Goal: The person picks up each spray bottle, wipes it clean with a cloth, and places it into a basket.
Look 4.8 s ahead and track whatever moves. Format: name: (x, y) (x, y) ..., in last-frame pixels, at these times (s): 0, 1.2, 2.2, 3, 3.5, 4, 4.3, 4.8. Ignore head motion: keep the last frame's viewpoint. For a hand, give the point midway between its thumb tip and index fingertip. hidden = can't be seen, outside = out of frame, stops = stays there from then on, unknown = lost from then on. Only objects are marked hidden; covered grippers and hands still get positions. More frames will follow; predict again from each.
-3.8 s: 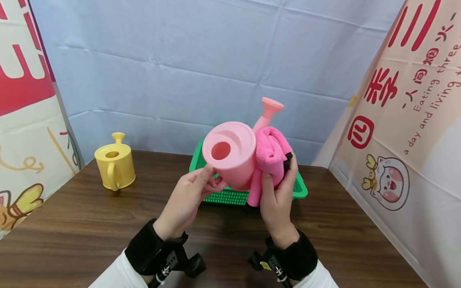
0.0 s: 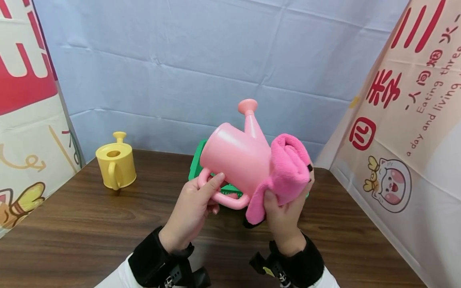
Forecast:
pink watering can: (236, 160) (240, 163) (247, 154) (247, 171) (245, 171) (241, 172) stops
pink cloth with black trim: (287, 170) (291, 170) (315, 157) (306, 159) (301, 160) (292, 161) (281, 162) (275, 164)
left hand: (232, 181) (228, 187) (244, 169) (242, 178) (240, 181) (212, 166) (155, 151) (120, 167)
right hand: (284, 171) (292, 167) (327, 145) (317, 146) (312, 147) (303, 148) (292, 152) (283, 155)

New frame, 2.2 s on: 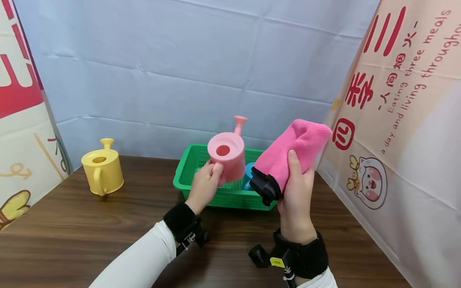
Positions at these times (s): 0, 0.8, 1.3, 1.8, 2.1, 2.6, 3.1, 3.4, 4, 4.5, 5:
pink watering can: (228, 158) (231, 174) (229, 174) (224, 175) (224, 175) (224, 175) (224, 175) (224, 175) hidden hidden hidden
yellow watering can: (103, 171) (103, 171) (103, 171) (103, 171) (103, 171) (104, 170) (122, 154) (177, 139) (197, 153) (204, 166) (193, 151)
pink cloth with black trim: (287, 158) (280, 160) (275, 161) (267, 162) (258, 164) (251, 166) (247, 168) (247, 167) (220, 169) (232, 166) (214, 165)
left hand: (225, 172) (227, 181) (224, 185) (196, 171) (139, 158) (106, 175) (117, 159) (169, 146) (205, 169) (208, 170) (206, 167)
right hand: (298, 146) (289, 147) (285, 148) (277, 150) (267, 154) (259, 157) (254, 159) (253, 159) (233, 170) (241, 159) (227, 169)

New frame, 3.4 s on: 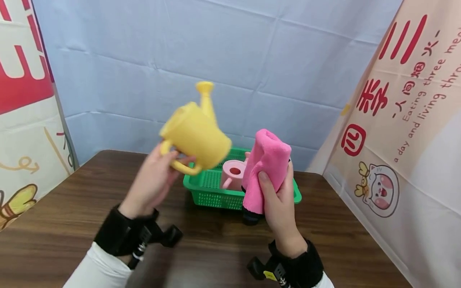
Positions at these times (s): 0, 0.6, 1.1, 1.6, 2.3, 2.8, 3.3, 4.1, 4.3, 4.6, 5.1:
yellow watering can: (197, 137) (218, 152) (223, 165) (213, 150) (212, 141) (232, 170) (205, 149) (231, 172) (225, 168) (204, 140) (213, 145)
pink cloth with black trim: (265, 168) (240, 169) (248, 166) (232, 165) (224, 163) (265, 160) (229, 162) (265, 162) (256, 162) (222, 161) (232, 165)
left hand: (185, 143) (222, 168) (224, 170) (222, 166) (223, 164) (226, 167) (215, 160) (222, 168) (219, 165) (219, 163) (218, 169)
right hand: (271, 161) (253, 171) (258, 160) (245, 169) (241, 167) (269, 158) (241, 166) (267, 155) (261, 154) (233, 171) (246, 165)

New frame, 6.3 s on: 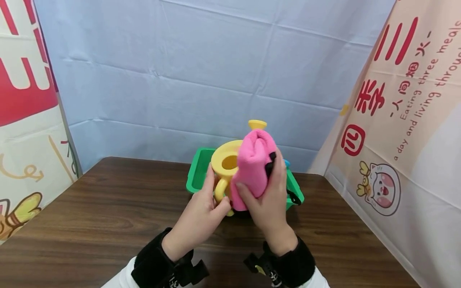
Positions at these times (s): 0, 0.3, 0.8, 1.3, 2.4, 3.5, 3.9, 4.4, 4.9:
yellow watering can: (226, 165) (239, 173) (213, 145) (228, 159) (213, 151) (215, 153) (231, 170) (220, 160) (229, 165)
pink cloth with black trim: (254, 166) (276, 162) (244, 164) (268, 167) (238, 165) (240, 164) (261, 165) (248, 162) (257, 164)
left hand: (228, 177) (230, 177) (209, 159) (212, 164) (212, 164) (217, 168) (224, 173) stops
right hand: (262, 164) (270, 165) (253, 166) (268, 164) (252, 166) (252, 168) (267, 159) (254, 165) (259, 161)

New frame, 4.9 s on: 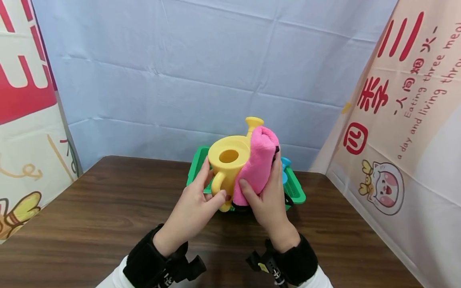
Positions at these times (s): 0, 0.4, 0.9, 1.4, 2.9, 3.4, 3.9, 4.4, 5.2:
yellow watering can: (229, 165) (219, 158) (228, 165) (231, 167) (237, 172) (220, 161) (234, 170) (228, 165) (234, 166)
pink cloth with black trim: (258, 163) (248, 163) (261, 162) (261, 163) (269, 163) (248, 162) (265, 163) (257, 164) (266, 160)
left hand: (223, 170) (220, 169) (221, 171) (226, 174) (231, 178) (228, 177) (233, 181) (232, 180) (229, 174)
right hand: (260, 161) (252, 166) (262, 161) (264, 161) (272, 154) (257, 168) (273, 160) (265, 163) (271, 162)

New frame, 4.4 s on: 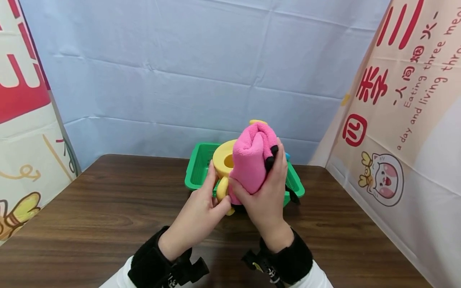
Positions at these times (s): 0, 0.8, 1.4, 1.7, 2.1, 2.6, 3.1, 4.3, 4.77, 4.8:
yellow watering can: (224, 162) (229, 162) (231, 162) (236, 165) (231, 160) (214, 139) (212, 137) (231, 152) (220, 146) (218, 146)
pink cloth with black trim: (252, 160) (262, 156) (262, 159) (269, 159) (267, 157) (250, 156) (245, 156) (273, 157) (255, 157) (253, 157)
left hand: (228, 176) (225, 170) (227, 174) (229, 176) (222, 167) (204, 153) (202, 151) (215, 162) (209, 159) (209, 159)

